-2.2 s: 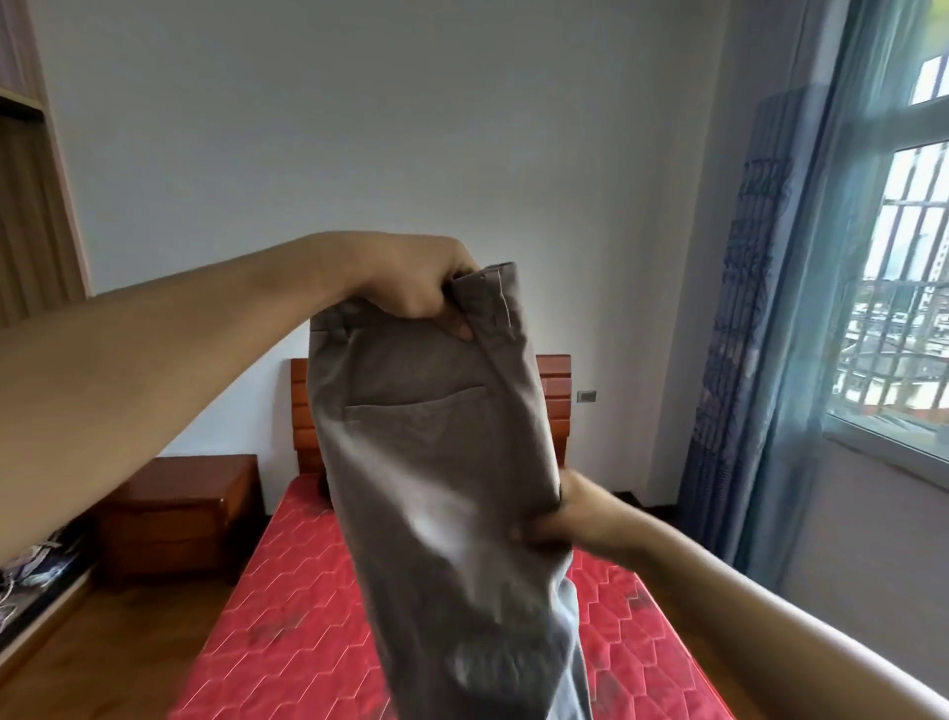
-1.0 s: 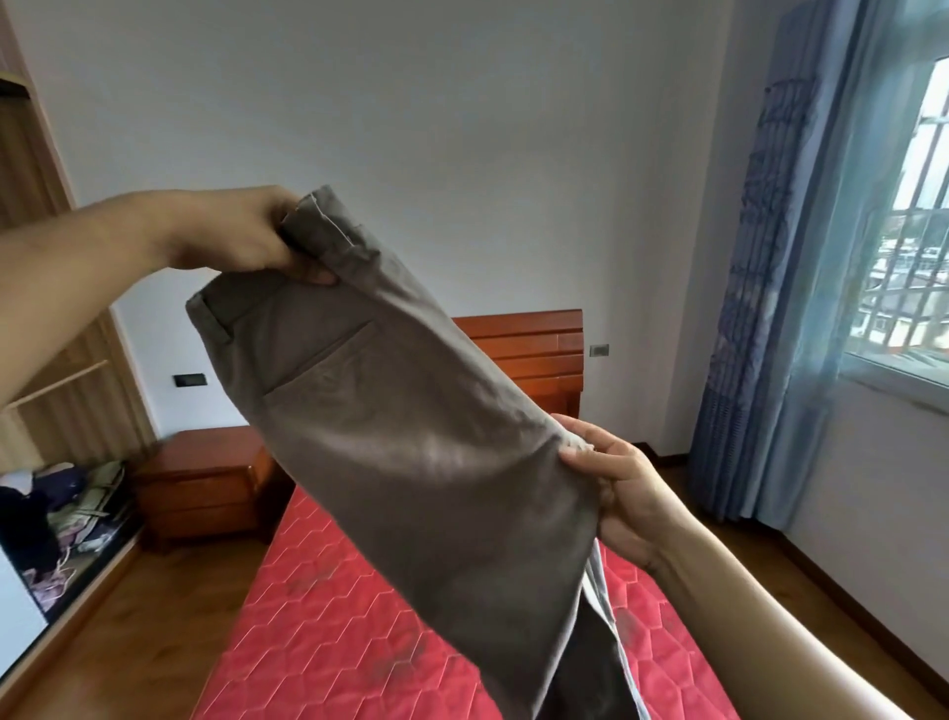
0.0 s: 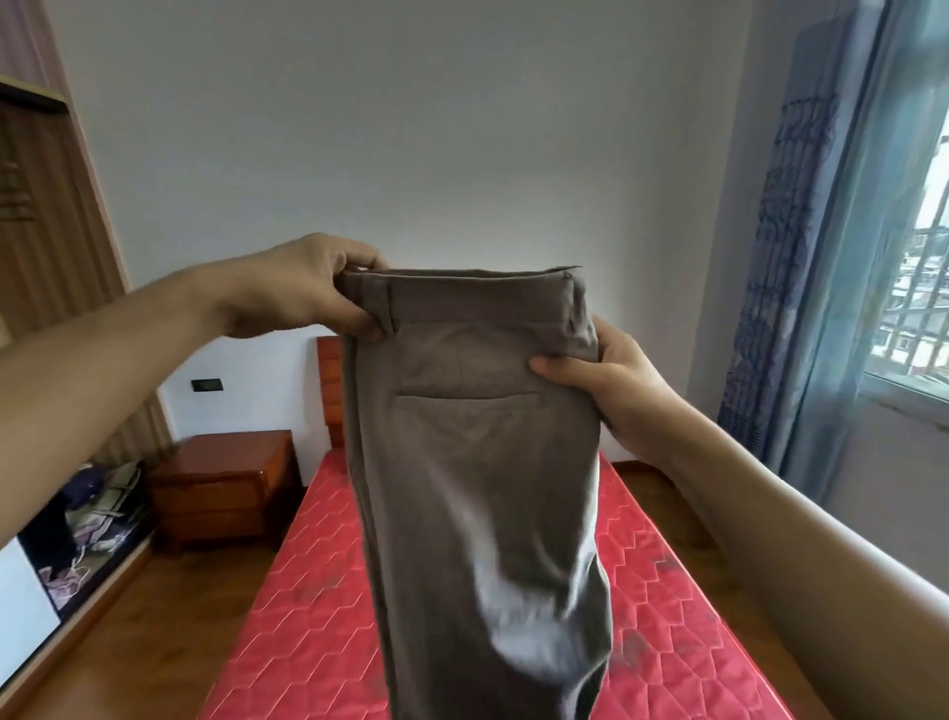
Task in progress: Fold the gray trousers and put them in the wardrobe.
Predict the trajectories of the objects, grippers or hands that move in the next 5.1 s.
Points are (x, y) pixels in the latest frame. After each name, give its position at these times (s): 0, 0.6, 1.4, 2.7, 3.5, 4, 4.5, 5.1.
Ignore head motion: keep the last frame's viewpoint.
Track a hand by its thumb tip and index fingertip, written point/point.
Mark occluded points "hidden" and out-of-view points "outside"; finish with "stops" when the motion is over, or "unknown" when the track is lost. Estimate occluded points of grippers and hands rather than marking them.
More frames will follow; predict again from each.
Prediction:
gray trousers: (482, 512) (509, 509) (540, 509) outside outside outside outside outside
left hand: (375, 338)/(398, 305) (436, 322)/(441, 311) (451, 323)/(459, 334) (473, 602)/(480, 598) outside outside outside outside
right hand: (532, 367)/(535, 338) (553, 311)/(563, 307) (611, 306)/(609, 324) (563, 587)/(548, 587) outside outside outside outside

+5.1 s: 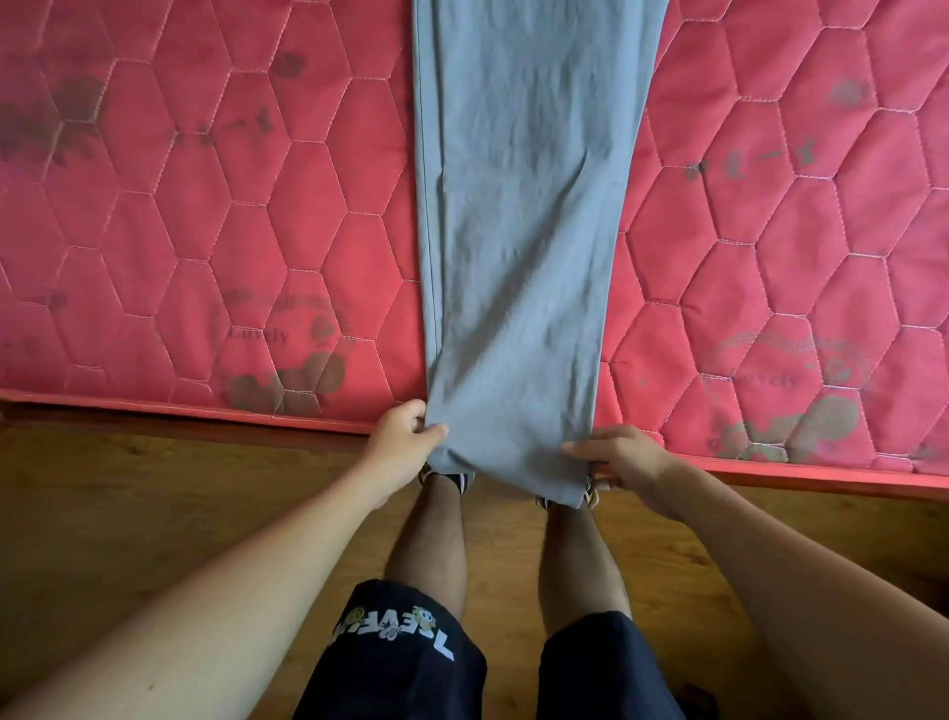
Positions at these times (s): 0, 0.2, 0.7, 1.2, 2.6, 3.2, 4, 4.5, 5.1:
gray trousers: (526, 215) (525, 211) (526, 189) (527, 144) (521, 153) (523, 202) (521, 73) (520, 115) (517, 200)
left hand: (441, 428)/(441, 432) (445, 448)/(454, 433) (458, 264)/(462, 266) (452, 167)/(461, 171) (442, 325)/(433, 295) (421, 394)/(461, 373) (445, 218)/(458, 228) (449, 276)/(459, 271) (442, 177)/(452, 171)
right hand: (562, 452)/(558, 452) (566, 462)/(564, 462) (582, 260)/(565, 272) (598, 169)/(577, 180) (570, 325)/(559, 297) (608, 416)/(555, 377) (569, 220)/(563, 240) (556, 305)/(563, 296) (547, 194)/(547, 204)

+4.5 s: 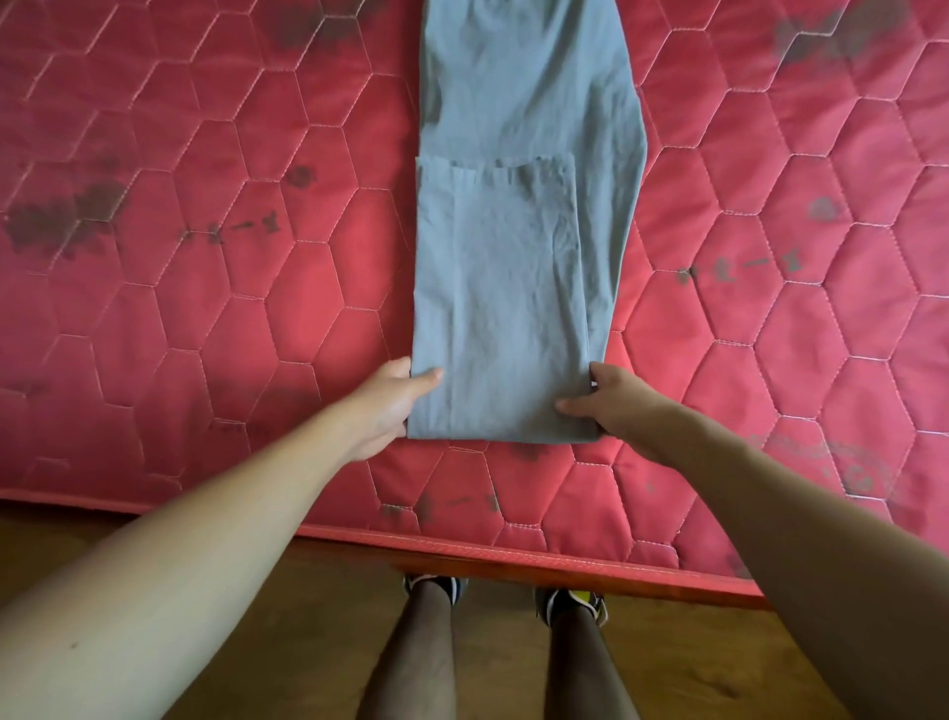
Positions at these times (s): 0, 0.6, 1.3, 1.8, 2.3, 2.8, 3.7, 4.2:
gray trousers: (516, 223) (512, 298) (512, 235) (517, 275) (509, 268) (516, 240) (519, 328) (515, 332)
left hand: (443, 373)/(454, 366) (440, 277)/(449, 272) (445, 235)/(443, 227) (442, 435)/(449, 429) (446, 217)/(452, 217) (444, 164)/(436, 168) (445, 503)/(447, 496) (443, 251)/(440, 244)
right hand: (554, 403)/(561, 393) (543, 295)/(543, 304) (562, 235)/(547, 250) (569, 422)/(556, 428) (553, 213)/(556, 225) (550, 145)/(552, 150) (550, 490)/(553, 489) (551, 247)/(556, 251)

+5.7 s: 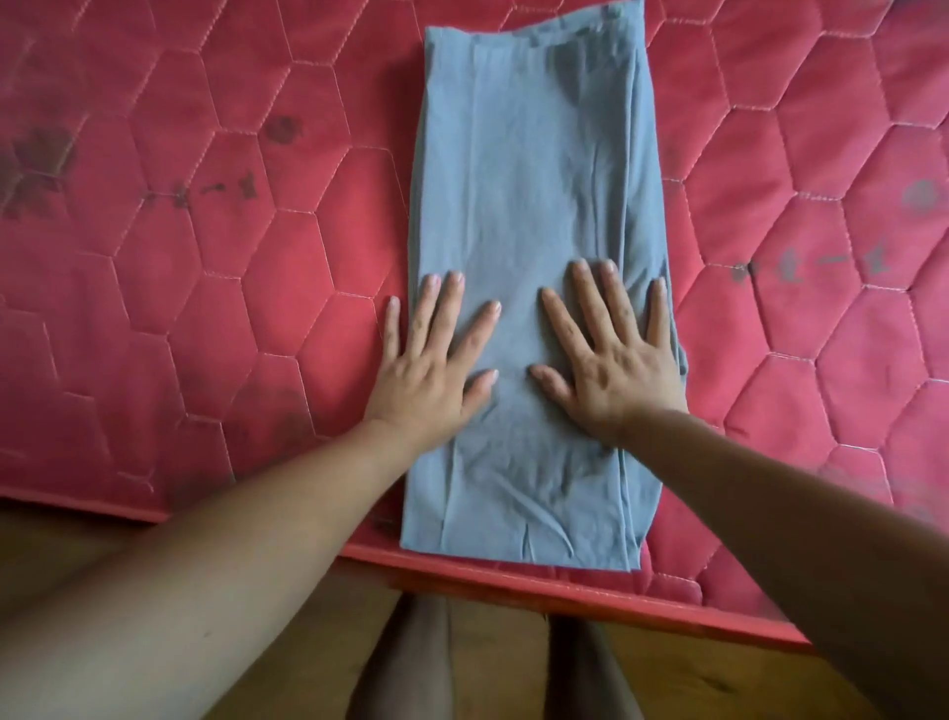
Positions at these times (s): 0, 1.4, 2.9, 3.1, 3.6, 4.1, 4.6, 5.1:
gray trousers: (534, 297) (538, 217) (529, 302) (534, 304) (535, 299) (537, 258) stops
left hand: (488, 374)/(488, 306) (432, 305)/(427, 294) (419, 404)/(421, 345) (421, 362)/(435, 346) (422, 344)/(438, 325) (419, 213)/(386, 171) (489, 280)/(485, 206) (499, 266)/(491, 185)
right hand: (538, 363)/(555, 291) (668, 316)/(642, 318) (637, 380)/(613, 382) (626, 355)/(608, 369) (627, 357)/(613, 353) (647, 225)/(682, 160) (541, 260)/(558, 181) (544, 255)/(573, 177)

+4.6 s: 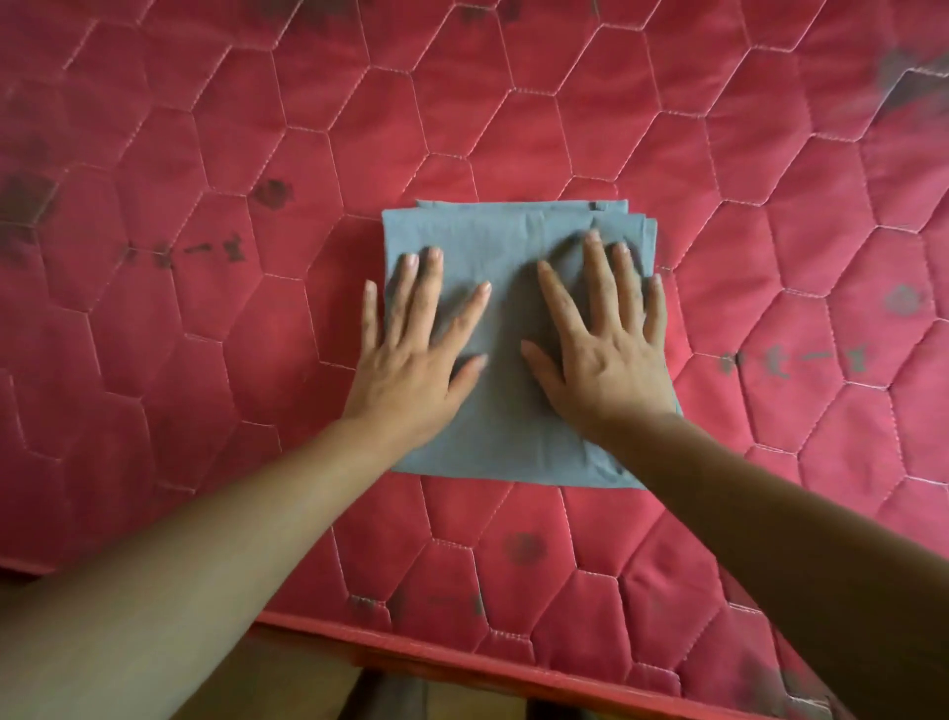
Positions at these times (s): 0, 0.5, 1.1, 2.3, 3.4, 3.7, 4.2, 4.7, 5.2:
gray trousers: (519, 341) (520, 337) (522, 343) (568, 261) (552, 283) (558, 295) (580, 479) hidden hidden
left hand: (477, 357)/(477, 284) (489, 348)/(483, 269) (480, 297)/(471, 220) (446, 391)/(470, 344) (518, 266)/(521, 198) (464, 318)/(470, 270) (367, 535)/(408, 376) unknown
right hand: (531, 342)/(551, 265) (534, 338)/(565, 262) (539, 302)/(571, 224) (648, 407)/(638, 365) (560, 253)/(586, 188) (634, 321)/(667, 256) (785, 601)/(709, 387) unknown

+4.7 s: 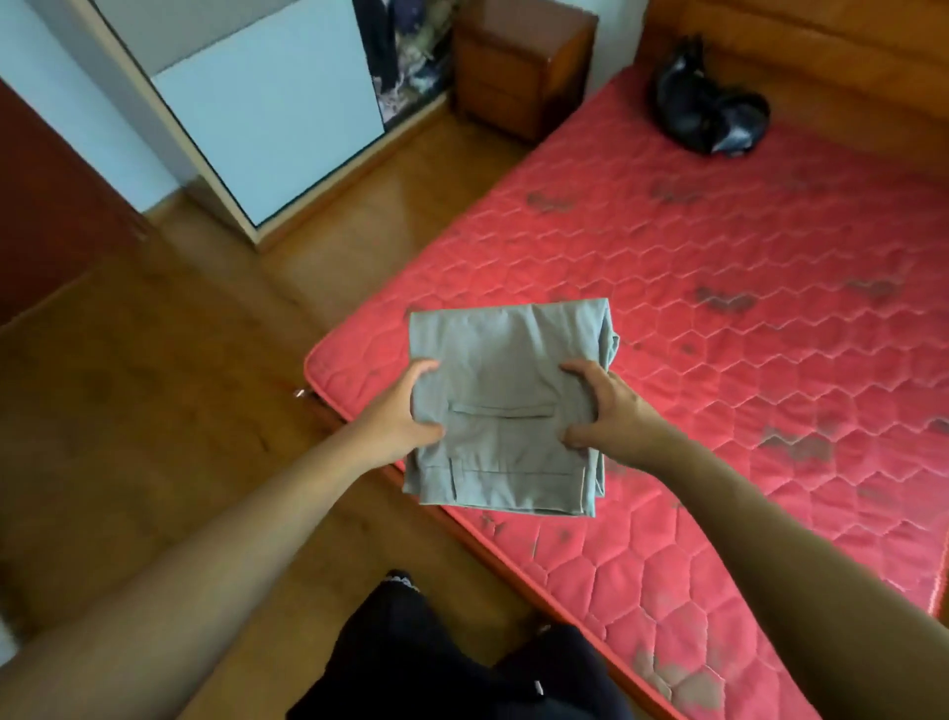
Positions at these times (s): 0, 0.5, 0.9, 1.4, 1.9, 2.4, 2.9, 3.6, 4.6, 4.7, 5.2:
gray trousers: (507, 407) (114, 379) (10, 289) (19, 123) (125, 6) outside outside outside outside outside outside
left hand: (443, 434)/(446, 368) (38, 416)/(19, 345) outside outside (79, 5)/outside outside outside outside outside outside outside
right hand: (563, 443)/(562, 368) (185, 386)/(181, 313) (71, 292)/(76, 232) (65, 125)/(74, 87) (153, 15)/outside outside outside outside outside outside outside

